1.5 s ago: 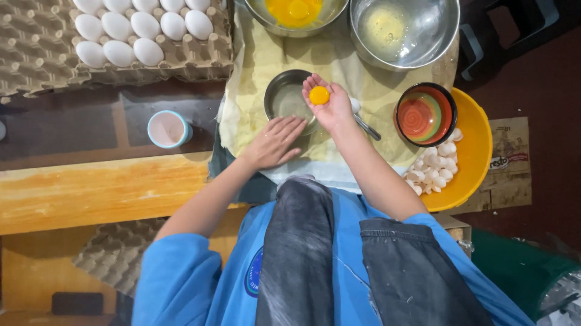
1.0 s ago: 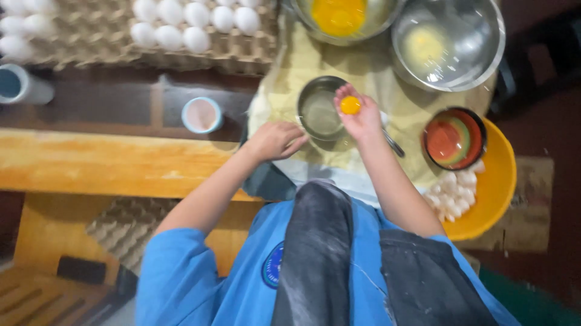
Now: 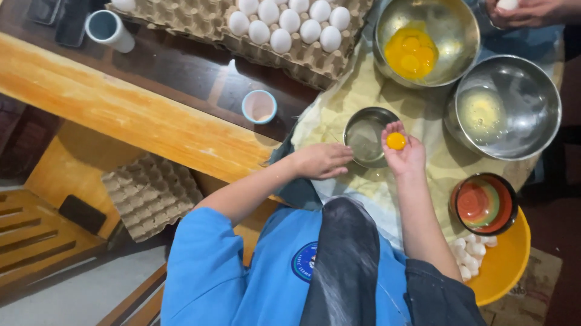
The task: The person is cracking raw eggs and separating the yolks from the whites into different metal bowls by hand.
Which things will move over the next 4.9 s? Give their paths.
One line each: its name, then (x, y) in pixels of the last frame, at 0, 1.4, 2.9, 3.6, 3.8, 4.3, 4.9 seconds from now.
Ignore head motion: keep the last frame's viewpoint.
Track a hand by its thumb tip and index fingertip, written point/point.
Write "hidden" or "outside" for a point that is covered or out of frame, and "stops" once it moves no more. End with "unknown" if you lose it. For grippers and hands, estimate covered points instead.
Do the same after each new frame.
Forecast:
small steel bowl: (371, 137) (371, 137) (375, 134) (487, 111) (545, 107) (555, 115) (563, 111)
left hand: (346, 172)/(355, 158) (365, 139)/(372, 135) (347, 131)/(352, 117) (392, 89)/(393, 72) (357, 70)/(360, 55) (324, 57)/(328, 46) (311, 33)/(311, 15)
right hand: (406, 133)/(398, 121) (474, 82)/(442, 75) (388, 149)/(404, 135) (483, 141)/(486, 144) (528, 144)/(546, 130) (544, 150)/outside (561, 144)/outside

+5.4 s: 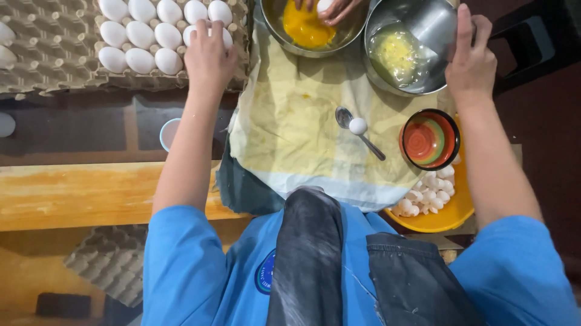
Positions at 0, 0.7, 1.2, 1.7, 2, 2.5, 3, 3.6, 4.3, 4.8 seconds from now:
small steel bowl: (451, 38) (457, 43) (473, 23) (310, 118) (305, 128) stops
white egg: (224, 39) (225, 38) (224, 29) (284, 99) (292, 118) (301, 124) (300, 124) (300, 124) (305, 126) (305, 126)
metal spoon: (360, 136) (360, 136) (360, 136) (360, 136) (360, 136) (360, 136) (360, 136) (360, 136) (360, 129) (345, 134)
left hand: (229, 47)/(219, 31) (233, 43)/(212, 25) (232, 35)/(220, 21) (276, 99)/(281, 79) (290, 121)/(290, 102) (296, 124)/(297, 107) (295, 124)/(298, 109) (294, 125)/(301, 110) (302, 128)/(305, 113) (305, 127)/(307, 112)
right hand: (463, 48)/(459, 10) (469, 57)/(469, 12) (456, 65)/(467, 47) (335, 127)/(340, 107) (333, 116)/(336, 111) (362, 143)/(368, 139) (349, 135)/(360, 118) (484, 159)/(513, 156) (365, 139)/(369, 136) (350, 147)/(351, 139)

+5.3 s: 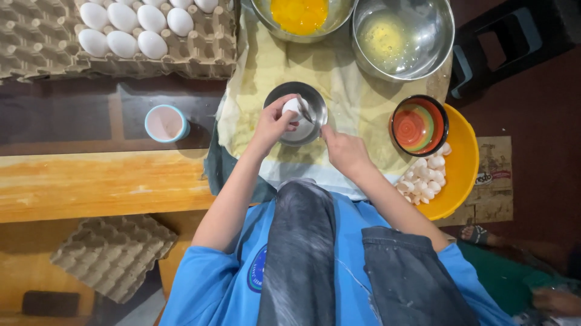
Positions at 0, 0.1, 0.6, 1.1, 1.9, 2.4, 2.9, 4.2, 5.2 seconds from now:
white egg: (292, 110) (292, 113) (290, 110) (297, 114) (294, 112) (292, 110) (282, 106) stops
metal spoon: (314, 120) (312, 122) (343, 127) hidden hidden hidden hidden hidden (334, 119)
small eggshell cap: hidden hidden hidden hidden (308, 103) (315, 90) (320, 105) (310, 106) (344, 109)
left hand: (293, 113)/(296, 97) (290, 113)/(295, 98) (286, 114)/(293, 96) (291, 120)/(297, 99) (287, 115)/(293, 94) (282, 115)/(290, 92) (274, 111)/(281, 88) (272, 112)/(278, 88) (273, 116)/(279, 94)
right hand: (326, 136)/(326, 135) (326, 136)/(327, 135) (348, 137)/(352, 127) (298, 122)/(294, 108) (307, 104)/(304, 86) (315, 94)/(311, 68) (327, 102)/(319, 87) (301, 120)/(307, 99) (327, 123)/(342, 100)

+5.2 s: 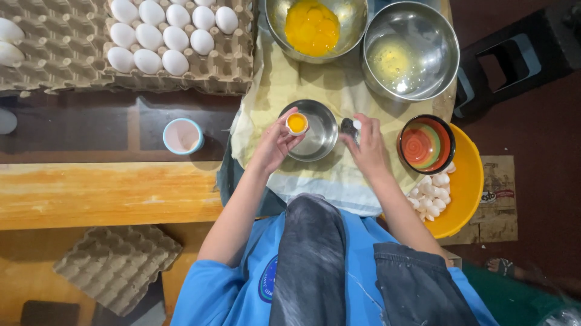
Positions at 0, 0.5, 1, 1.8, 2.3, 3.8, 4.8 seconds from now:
white egg: (296, 123) (297, 124) (298, 120) (303, 122) (305, 122) (318, 130) (329, 123)
small eggshell cap: (357, 124) (341, 116) (327, 120) (382, 139) (491, 178) hidden hidden
left hand: (288, 129)/(294, 108) (288, 129)/(294, 108) (288, 127)/(296, 106) (294, 128)/(302, 107) (297, 130)/(304, 108) (312, 122)/(337, 99) (299, 103)/(324, 107)
right hand: (340, 137)/(354, 115) (343, 118)/(337, 110) (314, 142)/(324, 111) (367, 148)/(384, 126) (497, 174)/(499, 170) (319, 146)/(318, 110) (317, 136)/(331, 110)

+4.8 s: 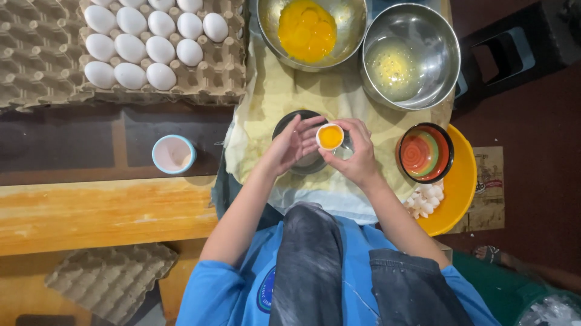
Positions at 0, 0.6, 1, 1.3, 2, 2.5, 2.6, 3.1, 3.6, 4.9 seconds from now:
white egg: (330, 137) (379, 134) (396, 142) (393, 146) (335, 143) (326, 139) stops
left hand: (297, 113)/(323, 116) (367, 111)/(395, 114) (382, 116)/(412, 125) (379, 120)/(408, 129) (316, 121)/(337, 124) (304, 124)/(323, 125) stops
right hand: (318, 151)/(332, 124) (364, 141)/(389, 130) (381, 146)/(409, 140) (378, 148)/(406, 142) (324, 155)/(340, 129) (320, 152)/(327, 125) stops

